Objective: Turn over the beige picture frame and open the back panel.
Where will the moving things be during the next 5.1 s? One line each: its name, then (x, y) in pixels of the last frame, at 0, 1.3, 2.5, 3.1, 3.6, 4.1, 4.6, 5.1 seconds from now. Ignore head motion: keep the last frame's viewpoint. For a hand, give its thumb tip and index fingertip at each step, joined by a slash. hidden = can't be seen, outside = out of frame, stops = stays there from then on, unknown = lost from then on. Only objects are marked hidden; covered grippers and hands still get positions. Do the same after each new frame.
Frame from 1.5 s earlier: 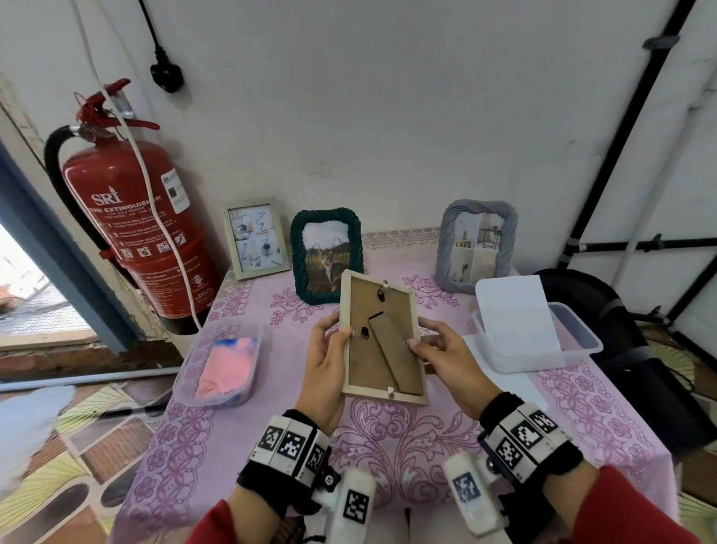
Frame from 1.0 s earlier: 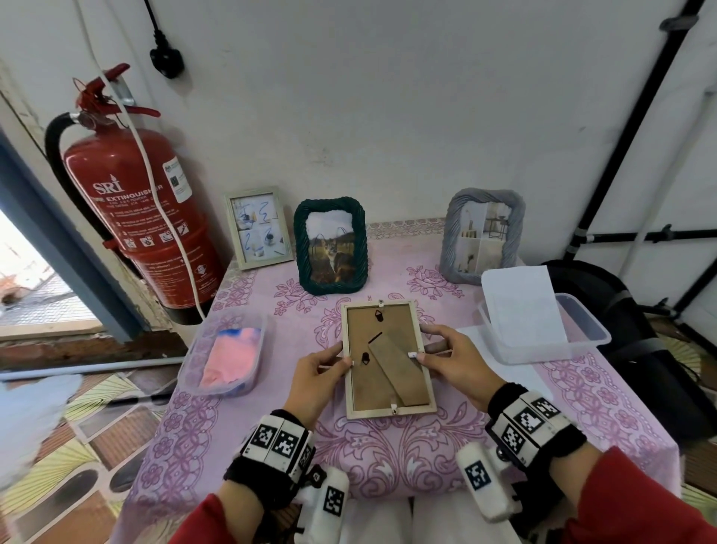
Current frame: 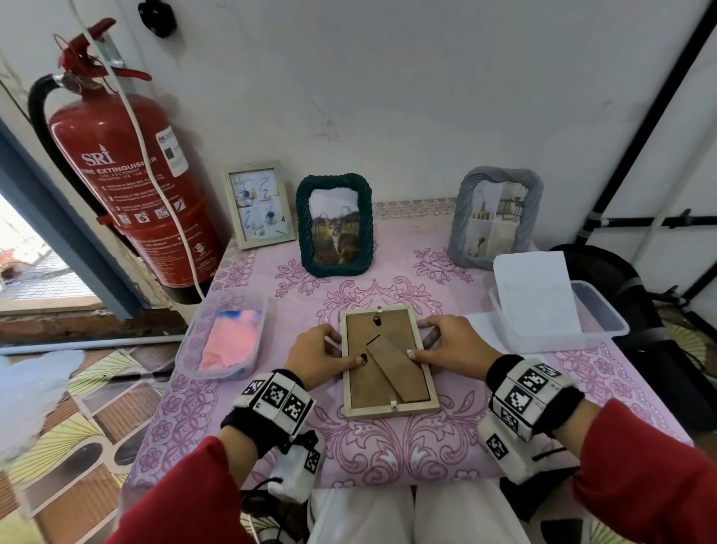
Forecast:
left hand: (362, 360)/(340, 344) (348, 350)/(338, 343) (388, 423)/(402, 385) (383, 421)/(388, 397) (380, 421)/(377, 406) (381, 422)/(378, 408) (381, 421)/(379, 407) (358, 363)/(361, 346)
right hand: (409, 353)/(412, 324) (416, 340)/(419, 330) (386, 312)/(385, 300) (375, 318)/(383, 303) (388, 317)/(385, 305) (391, 315)/(385, 306) (391, 314)/(385, 306) (401, 326)/(396, 312)

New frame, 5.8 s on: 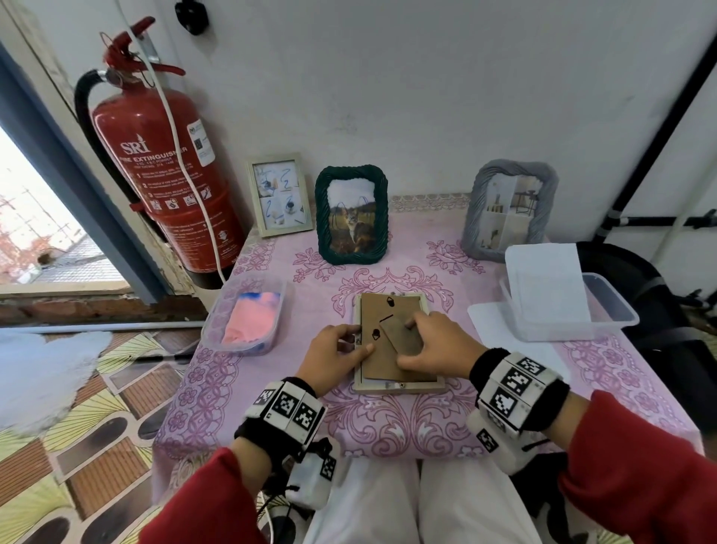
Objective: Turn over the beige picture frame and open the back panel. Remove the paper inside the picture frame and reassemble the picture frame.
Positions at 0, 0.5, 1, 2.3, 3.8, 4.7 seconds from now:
brown back panel with stand: (394, 338) (397, 334) (359, 322) (318, 353) (314, 345) (314, 345)
left hand: (370, 344)/(361, 326) (381, 346)/(368, 322) (337, 339)/(329, 315) (305, 373)/(299, 340) (389, 379)/(383, 300) (392, 362)/(379, 300)
right hand: (394, 360)/(405, 329) (399, 353)/(405, 323) (425, 353)/(423, 316) stops

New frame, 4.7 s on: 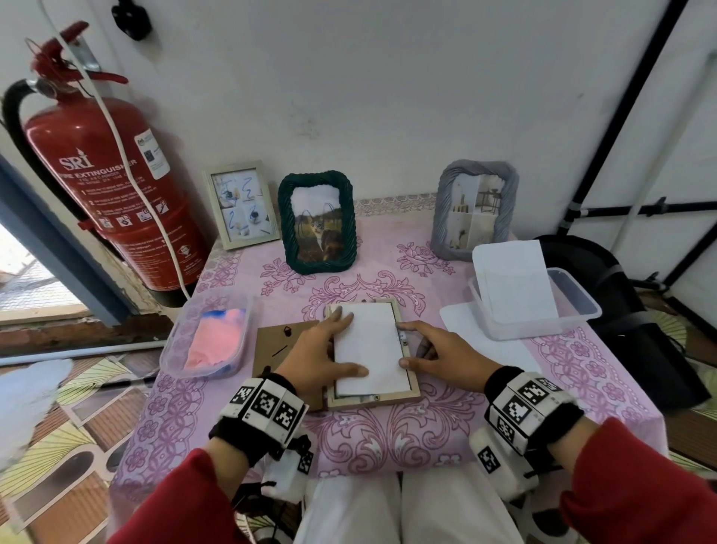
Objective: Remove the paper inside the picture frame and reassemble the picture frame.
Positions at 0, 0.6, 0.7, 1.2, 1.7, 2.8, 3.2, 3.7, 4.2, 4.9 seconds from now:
white paper insert: (370, 348) (367, 317) (374, 317) (446, 323) (487, 339) (463, 314) stops
photo print with white back: (514, 282) (514, 282) (514, 282) (514, 282) (514, 282) (514, 282) (513, 284) (517, 281) (525, 236) (402, 283)
left hand: (365, 374)/(349, 309) (342, 312)/(332, 291) (348, 310)/(341, 291) (401, 326)/(402, 305) (450, 336)/(445, 316) (464, 302)/(463, 279) (501, 293)/(485, 263) (500, 294)/(483, 261) (490, 264)/(483, 211) (364, 292)/(361, 241)
right hand: (398, 359)/(394, 322) (406, 360)/(401, 322) (424, 344)/(414, 312) (531, 335)/(516, 318) (542, 322)/(533, 318) (552, 301)/(535, 291) (540, 297)/(543, 273) (551, 285)/(554, 274) (562, 236)/(568, 231) (429, 285)/(446, 221)

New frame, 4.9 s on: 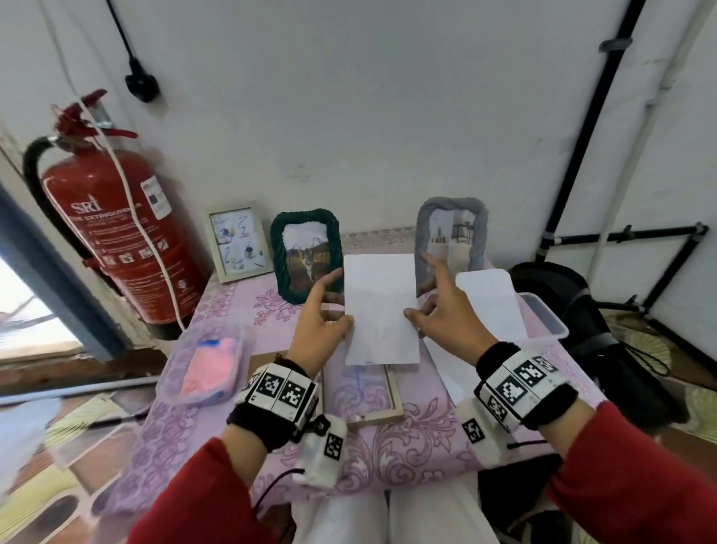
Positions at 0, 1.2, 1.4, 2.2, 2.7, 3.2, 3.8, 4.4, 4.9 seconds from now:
brown back panel with stand: (267, 365) (267, 365) (267, 365) (267, 365) (280, 394) (279, 393) (283, 391) (285, 365) (336, 368)
photo print with white back: (381, 308) (342, 361) (343, 363) (344, 364) stops
left hand: (347, 317)/(343, 271) (330, 366)/(320, 317) (329, 363)/(320, 321) (334, 368)/(321, 329) (311, 365)/(310, 337) (296, 389)/(275, 365) (283, 377)/(272, 348) (279, 342)/(271, 312) (318, 356)/(302, 332)
right hand: (406, 310)/(418, 251) (375, 362)/(368, 310) (372, 358)/(368, 314) (371, 362)/(372, 324) (379, 360)/(375, 326) (382, 370)/(381, 326) stops

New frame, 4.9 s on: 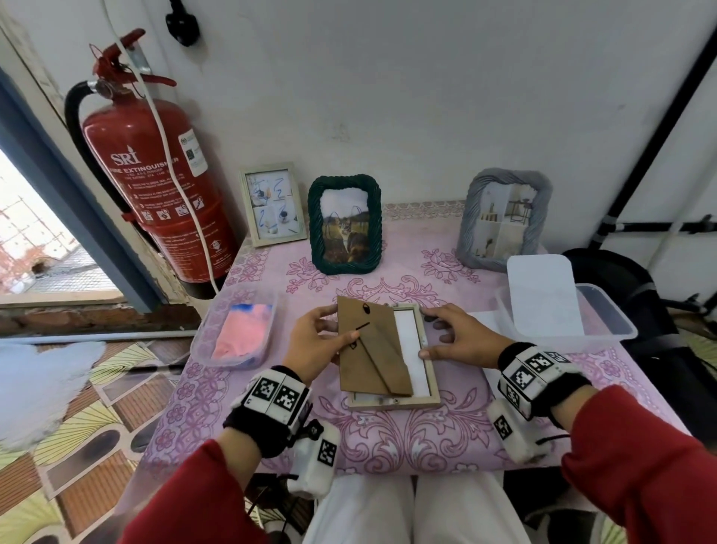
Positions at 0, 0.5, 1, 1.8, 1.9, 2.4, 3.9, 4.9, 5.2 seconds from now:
brown back panel with stand: (373, 347) (389, 353) stops
left hand: (354, 331)/(338, 305) (370, 343)/(348, 324) (372, 347)/(356, 325) (359, 340)/(355, 326) (362, 341)/(355, 326) (365, 343)/(356, 324) (362, 362)/(362, 353) (360, 358)/(364, 350) (357, 350)/(362, 336)
right hand: (420, 353)/(422, 309) (420, 354)/(422, 309) (419, 351)/(420, 309) (420, 339)/(422, 310) (421, 339)/(419, 306) (417, 340)/(414, 307) (419, 350)/(418, 334) (417, 350)/(416, 348) (420, 334)/(413, 332)

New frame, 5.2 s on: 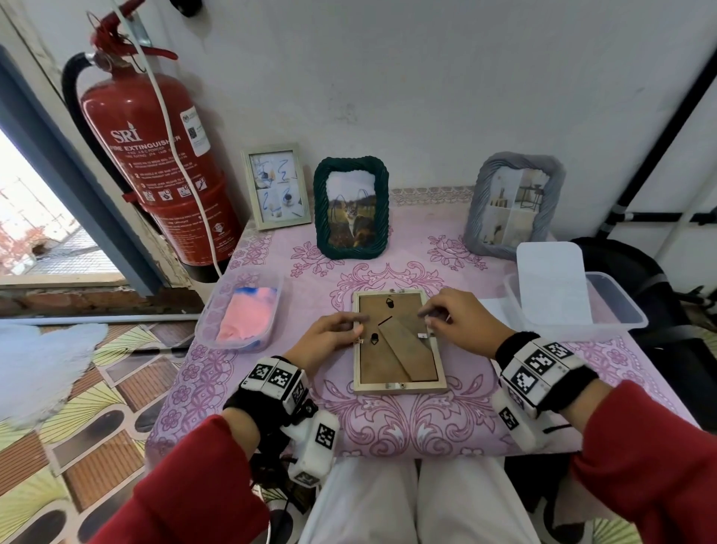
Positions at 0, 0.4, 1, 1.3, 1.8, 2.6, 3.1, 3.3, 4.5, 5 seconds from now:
beige picture frame: (398, 341) (397, 340) (398, 340) (398, 340) (398, 340) (398, 341) (397, 340) (397, 340) (422, 263) (424, 274)
brown back panel with stand: (398, 339) (397, 338) (398, 338) (398, 338) (398, 338) (398, 339) (397, 339) (397, 339) (416, 258) hidden
left hand: (363, 335)/(367, 321) (396, 379)/(345, 302) (392, 383)/(363, 309) (391, 372)/(370, 314) (390, 369)/(376, 321) (387, 355)/(373, 317) (373, 344)/(348, 315) (369, 345)/(356, 322) (429, 307)/(420, 260) (397, 283)/(395, 249)
right hand: (427, 320)/(420, 318) (416, 307)/(406, 277) (413, 312)/(400, 287) (421, 314)/(403, 291) (421, 316)/(403, 295) (422, 315)/(401, 294) (419, 321)/(408, 299) (414, 329)/(405, 313) (432, 231)/(447, 223) (462, 233)/(468, 222)

